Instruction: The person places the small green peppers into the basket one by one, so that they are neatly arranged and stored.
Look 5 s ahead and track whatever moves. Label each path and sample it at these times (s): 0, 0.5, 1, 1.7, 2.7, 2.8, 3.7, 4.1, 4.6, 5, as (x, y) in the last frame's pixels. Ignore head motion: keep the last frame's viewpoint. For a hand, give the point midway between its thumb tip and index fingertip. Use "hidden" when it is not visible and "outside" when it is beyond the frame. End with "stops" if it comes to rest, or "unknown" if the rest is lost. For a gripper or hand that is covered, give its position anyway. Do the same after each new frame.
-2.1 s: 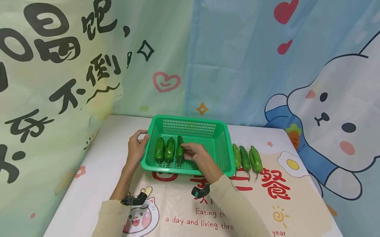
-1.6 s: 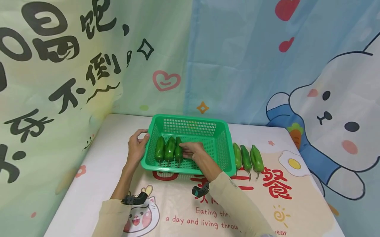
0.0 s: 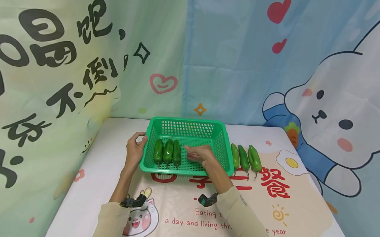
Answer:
right hand: (193, 147) (194, 148) (199, 146) (216, 145) (248, 141) (251, 141) (266, 152) (266, 156) (260, 158) (260, 159)

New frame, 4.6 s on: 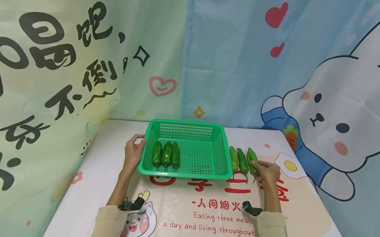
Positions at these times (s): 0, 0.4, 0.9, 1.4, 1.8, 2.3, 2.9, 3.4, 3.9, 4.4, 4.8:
plump light green pepper: (253, 162) (253, 162) (253, 162) (253, 162) (252, 161) (251, 159) (250, 158) (246, 154) (241, 152) (238, 150) (234, 149)
right hand: (259, 161) (259, 161) (259, 161) (259, 161) (259, 160) (258, 158) (256, 156) (254, 153) (248, 151) (246, 149) (240, 148)

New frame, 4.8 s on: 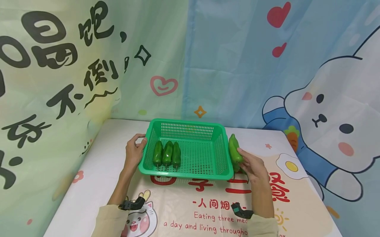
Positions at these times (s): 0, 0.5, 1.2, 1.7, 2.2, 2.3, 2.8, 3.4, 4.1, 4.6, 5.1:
plump light green pepper: (235, 149) (231, 148) (226, 146) (220, 145) (215, 144) (214, 144) (209, 145) (204, 144) (195, 149) (191, 150) (189, 153)
right hand: (241, 148) (237, 148) (232, 146) (228, 145) (223, 145) (222, 145) (216, 145) (211, 145) (202, 149) (197, 151) (195, 153)

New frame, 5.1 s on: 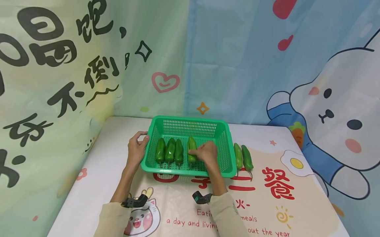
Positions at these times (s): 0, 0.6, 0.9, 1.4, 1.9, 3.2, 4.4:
right hand: (197, 151) (195, 149) (194, 149) (193, 150) (195, 150) (208, 145) (237, 143)

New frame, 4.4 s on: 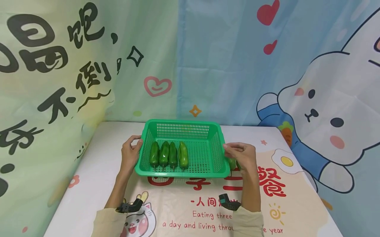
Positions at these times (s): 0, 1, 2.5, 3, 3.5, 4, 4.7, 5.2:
long-stemmed dark green pepper: (239, 158) (239, 158) (243, 158) (245, 156) (245, 155) (245, 153) (243, 148) (237, 144)
right hand: (229, 144) (248, 154) (251, 158) (253, 156) (253, 155) (254, 154) (252, 149) (246, 146)

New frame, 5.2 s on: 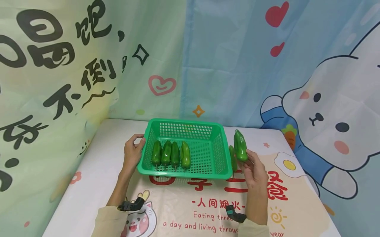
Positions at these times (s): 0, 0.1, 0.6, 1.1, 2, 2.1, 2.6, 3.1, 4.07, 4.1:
long-stemmed dark green pepper: (240, 146) (239, 145) (229, 141) (215, 140) (201, 143) (201, 144) (196, 149) (193, 153) stops
right hand: (249, 148) (248, 147) (239, 143) (224, 143) (208, 146) (207, 147) (203, 150) (201, 153) (199, 157) (199, 157)

